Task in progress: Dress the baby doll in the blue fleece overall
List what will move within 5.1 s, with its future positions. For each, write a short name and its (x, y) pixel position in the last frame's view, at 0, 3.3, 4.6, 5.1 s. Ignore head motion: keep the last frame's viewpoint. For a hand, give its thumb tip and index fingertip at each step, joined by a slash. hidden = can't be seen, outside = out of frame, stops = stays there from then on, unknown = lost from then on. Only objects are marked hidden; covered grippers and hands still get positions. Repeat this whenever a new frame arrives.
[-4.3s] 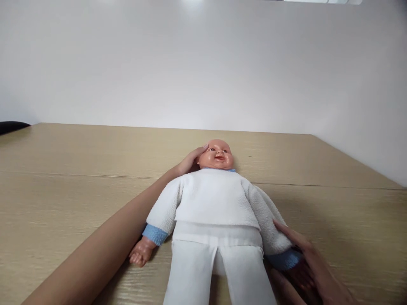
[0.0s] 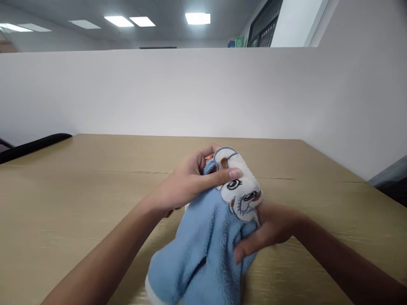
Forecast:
blue fleece overall: (210, 233) (227, 270) (200, 279) (201, 282)
left hand: (239, 176)/(229, 169) outside/(219, 274) (191, 304)/(193, 264) (188, 295)/(193, 286)
right hand: (243, 273)/(209, 223) outside/(205, 266) (210, 292)/(212, 292) (206, 298)/(210, 297)

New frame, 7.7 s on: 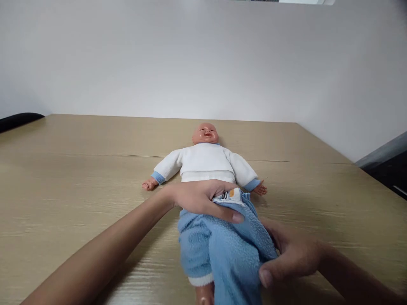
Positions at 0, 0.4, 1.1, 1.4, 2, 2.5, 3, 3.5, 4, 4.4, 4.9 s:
blue fleece overall: (224, 241) (232, 242) (232, 248) (233, 248) (220, 232) (226, 246) (226, 268) (231, 272) (230, 264) (221, 243) (216, 245)
left hand: (242, 230)/(237, 214) (213, 262)/(231, 242) (204, 286)/(227, 262) (206, 272)/(229, 255) (219, 235)/(224, 231) (227, 253)/(235, 240) (220, 269)/(228, 239) (224, 277)/(230, 232) (224, 286)/(228, 231) (216, 264)/(233, 221) (217, 281)/(214, 227)
right hand: (266, 283)/(225, 236) (255, 220)/(232, 207) (258, 237)/(241, 242) outside/(232, 246) (240, 219)/(235, 200) (235, 259)/(236, 224) unknown

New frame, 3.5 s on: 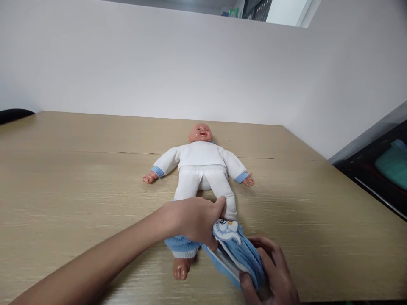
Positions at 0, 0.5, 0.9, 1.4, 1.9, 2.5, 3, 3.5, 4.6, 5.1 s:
blue fleece overall: (223, 247) (221, 239) (214, 222) (210, 223) (204, 209) (201, 207) (201, 199) (200, 195) (205, 196) (205, 197)
left hand: (216, 250)/(222, 216) (216, 252)/(220, 213) (209, 235)/(223, 203) (211, 246)/(209, 209) (187, 188)/(185, 189) (180, 177)/(178, 184) (188, 163)/(188, 167) (176, 165)/(178, 169) (180, 166)/(180, 170) (182, 166)/(185, 166)
right hand: (247, 267)/(241, 252) (237, 247)/(233, 236) (236, 232)/(240, 212) (237, 233)/(235, 220) (229, 181)/(225, 185) (227, 183)/(227, 188) (223, 166)/(217, 167) (224, 169)/(218, 167) (231, 174)/(225, 165) (225, 171)/(223, 175)

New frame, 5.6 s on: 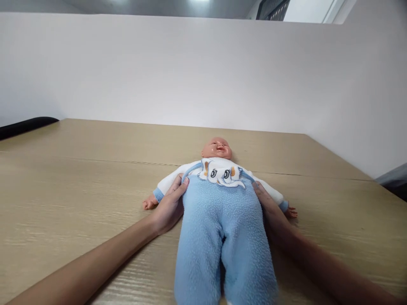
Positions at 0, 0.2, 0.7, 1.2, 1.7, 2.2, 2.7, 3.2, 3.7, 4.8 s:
left hand: (190, 178)/(195, 171) (191, 177)/(195, 169) (192, 184)/(192, 189) (190, 177)/(196, 178) (189, 175)/(191, 169) (191, 178)/(193, 181) (190, 183)/(189, 188) (190, 185)/(192, 184) (186, 177)/(186, 184) (187, 177)/(188, 182)

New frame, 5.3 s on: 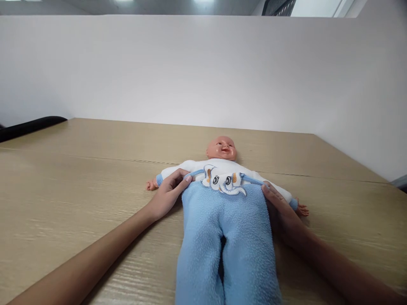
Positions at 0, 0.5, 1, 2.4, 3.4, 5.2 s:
blue fleece overall: (224, 226) (223, 227) (226, 227) (223, 220) (224, 224) (221, 214)
left hand: (192, 177)/(193, 182) (192, 177)/(193, 183) (191, 178)/(191, 184) (187, 182)/(190, 181) (177, 170)/(180, 171) (205, 159)/(205, 163)
right hand: (261, 185)/(257, 188) (257, 189)/(248, 189) (265, 184)/(258, 190) unknown

